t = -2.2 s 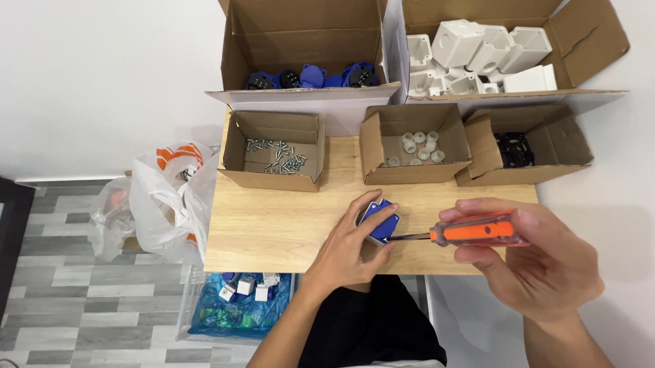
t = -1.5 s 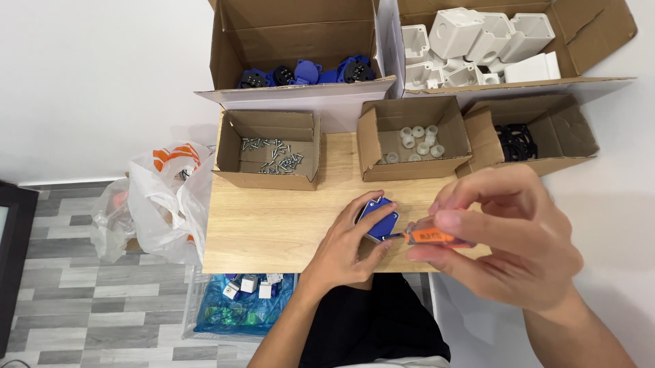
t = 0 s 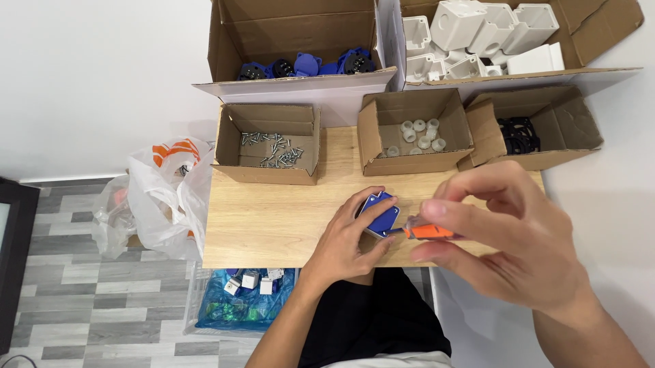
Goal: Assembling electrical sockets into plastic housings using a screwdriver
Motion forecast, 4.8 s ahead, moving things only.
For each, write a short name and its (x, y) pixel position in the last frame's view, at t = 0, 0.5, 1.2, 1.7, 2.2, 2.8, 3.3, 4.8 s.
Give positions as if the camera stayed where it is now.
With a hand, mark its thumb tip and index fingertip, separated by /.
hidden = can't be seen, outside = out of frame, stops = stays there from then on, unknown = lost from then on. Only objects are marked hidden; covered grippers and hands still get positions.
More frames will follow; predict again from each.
right hand: (428, 247)/(434, 209) (426, 239)/(445, 205) (443, 234)/(449, 206) (444, 231)/(431, 192) (434, 237)/(436, 205) (411, 244)/(437, 206) (427, 242)/(448, 208) (423, 230)/(432, 203)

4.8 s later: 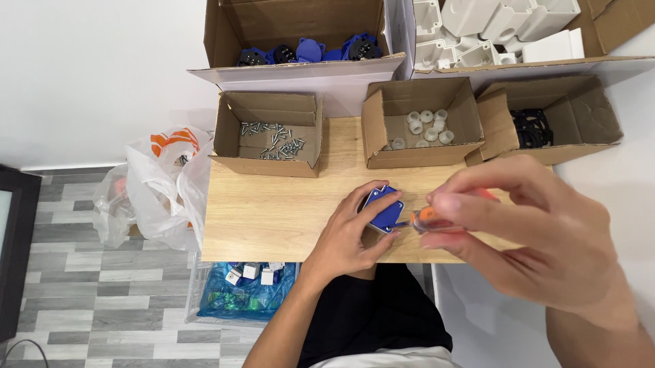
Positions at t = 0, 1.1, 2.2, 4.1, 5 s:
orange-handled screwdriver: (424, 220) (425, 220) (419, 227) (466, 182) (328, 127)
blue socket in white housing: (383, 210) (382, 209) (383, 210) (384, 224) (381, 223)
left hand: (397, 234)/(399, 194) (398, 234)/(399, 196) (397, 235)/(400, 195) (392, 229)/(380, 192) (387, 227)/(375, 192)
right hand: (431, 229)/(443, 201) (463, 237)/(451, 191) (446, 234)/(448, 212) (511, 188)/(500, 166) (341, 142)/(370, 129)

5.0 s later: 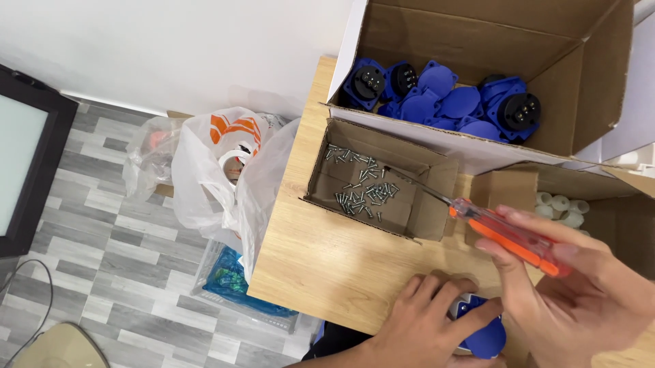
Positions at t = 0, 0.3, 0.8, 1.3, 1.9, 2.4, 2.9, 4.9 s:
orange-handled screwdriver: (471, 214) (493, 228) (592, 319) outside outside outside outside outside
small silver screw: (386, 168) (395, 175) (427, 224) (402, 335) (404, 365) (405, 366) outside outside
left hand: (506, 358)/(496, 302) (506, 361)/(501, 305) outside/(472, 322) outside/(435, 359) outside outside outside unknown
right hand: (481, 236)/(550, 252) (514, 248)/(611, 271) outside outside outside outside outside outside

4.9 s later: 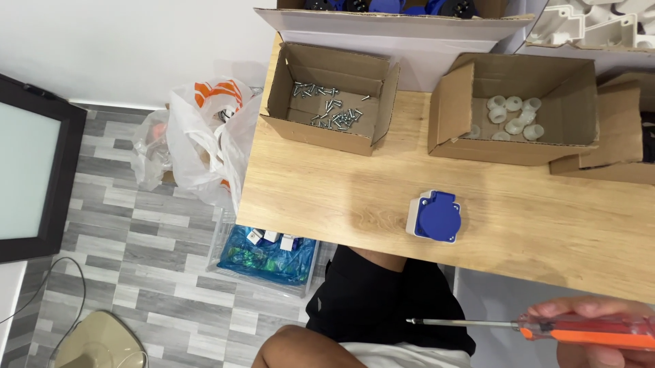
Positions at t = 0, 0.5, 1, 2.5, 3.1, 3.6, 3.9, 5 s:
orange-handled screwdriver: (532, 327) (585, 325) (607, 295) (543, 237) (536, 229) (538, 233) (532, 229) (542, 235)
blue socket in white housing: (435, 217) (435, 217) (430, 210) (426, 205) stops
small silver screw: (410, 321) (435, 291) (444, 252) (446, 225) (449, 225) (453, 226) (450, 227) (448, 226)
right hand: (612, 343)/(582, 310) (619, 311)/(601, 333) outside (551, 252)/outside (588, 256)/outside (613, 269)/outside (584, 253)/outside (555, 257)/outside

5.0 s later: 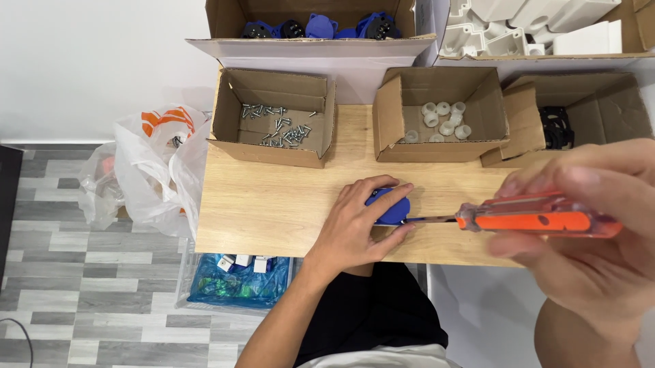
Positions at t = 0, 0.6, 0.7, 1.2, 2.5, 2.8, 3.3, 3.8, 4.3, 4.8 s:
small silver screw: (403, 221) (404, 221) (405, 219) (408, 219) (410, 221) (410, 223) (417, 227) stops
right hand: (496, 236)/(577, 172) (482, 228)/(565, 175) (471, 228)/(559, 182) (522, 241)/(555, 179) (503, 237)/(532, 166) (458, 238)/(513, 177) (507, 240)/(540, 182) (507, 235)/(533, 170) (459, 238)/(516, 187) (499, 231)/(521, 177)

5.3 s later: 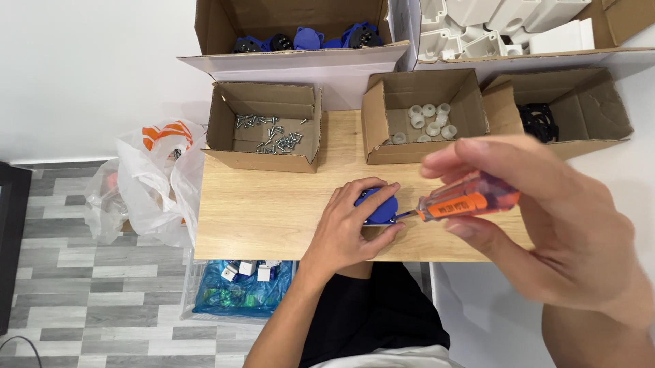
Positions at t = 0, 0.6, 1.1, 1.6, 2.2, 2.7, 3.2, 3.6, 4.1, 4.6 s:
orange-handled screwdriver: (438, 206) (444, 209) (448, 213) (447, 212) (443, 214) (444, 214) (455, 216) (512, 215) (473, 196) (442, 202)
blue socket in white housing: (377, 206) (378, 209) (379, 212) (378, 209) (378, 210) (381, 212) (383, 213) (381, 215) (379, 217) (363, 226)
small silver screw: (392, 220) (393, 223) (395, 230) (396, 226) (397, 226) (399, 231) (402, 228) (400, 224) (397, 227) (383, 234)
left hand: (402, 227)/(397, 186) (404, 234)/(392, 185) (383, 235)/(379, 184) (385, 233)/(380, 186) (385, 234)/(379, 186) (384, 233)/(380, 188) (391, 235)/(380, 192) (379, 237)/(378, 194) (389, 241)/(378, 192) (371, 247)/(361, 204)
right hand: (455, 223)/(470, 148) (443, 228)/(470, 162) (465, 226)/(482, 161) (481, 221)/(488, 160) (473, 226)/(473, 175) (443, 231)/(479, 176) (451, 218)/(512, 183) (589, 219)/(625, 171) (495, 230)/(491, 211) (434, 219)/(439, 199)

